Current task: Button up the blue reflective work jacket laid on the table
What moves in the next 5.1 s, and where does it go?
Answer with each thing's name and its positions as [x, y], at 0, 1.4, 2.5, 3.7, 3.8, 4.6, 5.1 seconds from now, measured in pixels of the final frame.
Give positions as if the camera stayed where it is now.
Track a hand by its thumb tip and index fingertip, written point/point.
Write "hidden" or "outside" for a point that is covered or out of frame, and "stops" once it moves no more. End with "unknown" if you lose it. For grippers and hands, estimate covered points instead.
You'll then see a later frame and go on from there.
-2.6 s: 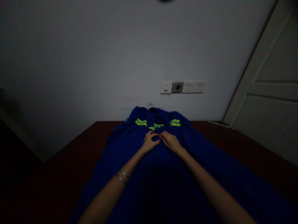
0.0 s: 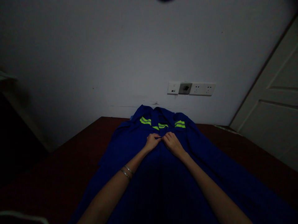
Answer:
left hand: [161, 138]/[162, 138] [159, 142]/[161, 141] [158, 161]/[159, 160] [164, 156]/[166, 158] stops
right hand: [163, 140]/[163, 141] [169, 133]/[167, 128] [163, 164]/[164, 163] [172, 155]/[167, 150] [171, 156]/[167, 151] [171, 159]/[166, 154] [171, 161]/[166, 155]

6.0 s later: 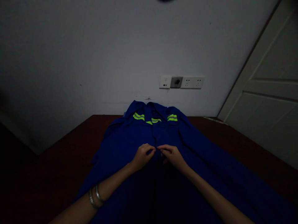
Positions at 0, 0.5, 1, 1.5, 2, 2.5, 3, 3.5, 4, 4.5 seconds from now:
left hand: [155, 151]/[157, 151] [154, 150]/[156, 149] [154, 150]/[154, 145] [156, 149]/[154, 151] [154, 149]/[154, 151] [154, 149]/[154, 151] [154, 149]/[154, 151] [153, 149]/[153, 149] [157, 154]/[158, 149] [156, 154]/[157, 150]

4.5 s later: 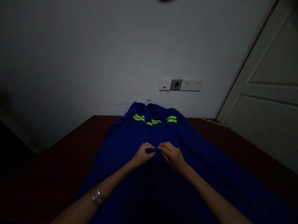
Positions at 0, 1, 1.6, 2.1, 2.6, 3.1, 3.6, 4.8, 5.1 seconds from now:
blue reflective work jacket: [156, 149] [154, 158] [154, 159] [153, 161] [156, 163] stops
left hand: [155, 153]/[157, 150] [144, 189]/[149, 182] [145, 191]/[150, 185] [146, 189]/[147, 186] [151, 179]/[155, 177] [154, 183]/[158, 182] [156, 184]/[159, 184] [155, 183]/[155, 182] [155, 182]/[155, 180]
right hand: [162, 151]/[157, 149] [156, 193]/[156, 187] [158, 194]/[158, 191] [164, 186]/[161, 188] [165, 180]/[164, 177] [167, 178]/[165, 175] [166, 187]/[163, 185] [167, 184]/[161, 182] [162, 185]/[159, 179]

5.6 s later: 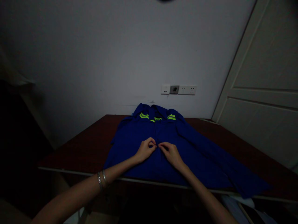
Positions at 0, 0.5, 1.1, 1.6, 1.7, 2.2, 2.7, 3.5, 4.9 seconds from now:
left hand: [156, 146]/[156, 145] [158, 145]/[156, 147] [156, 145]/[155, 147] [155, 145]/[155, 147] [156, 145]/[155, 147] [158, 145]/[159, 141] [158, 146]/[158, 145] [156, 145]/[156, 144] [158, 172]/[159, 167]
right hand: [160, 146]/[157, 146] [161, 146]/[157, 146] [161, 145]/[158, 145] [161, 145]/[158, 145] [160, 144]/[158, 145] [161, 143]/[159, 144] [161, 143]/[159, 144] [158, 168]/[155, 159] [167, 145]/[166, 148]

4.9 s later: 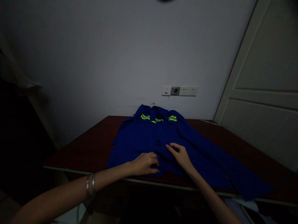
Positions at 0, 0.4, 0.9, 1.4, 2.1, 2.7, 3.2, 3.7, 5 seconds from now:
left hand: [158, 173]/[159, 168] [157, 176]/[158, 170] [157, 172]/[156, 170] [158, 149]/[161, 149] [158, 152]/[161, 152] [160, 150]/[160, 149] [160, 151]/[157, 148] [159, 148]/[158, 146] [158, 146]/[157, 145]
right hand: [167, 145]/[166, 149] [167, 145]/[165, 149] [166, 145]/[166, 150] [166, 142]/[164, 146] [163, 147]/[162, 151] [161, 151]/[160, 150] [164, 146]/[162, 152] [163, 145]/[161, 149] [164, 143]/[162, 143]

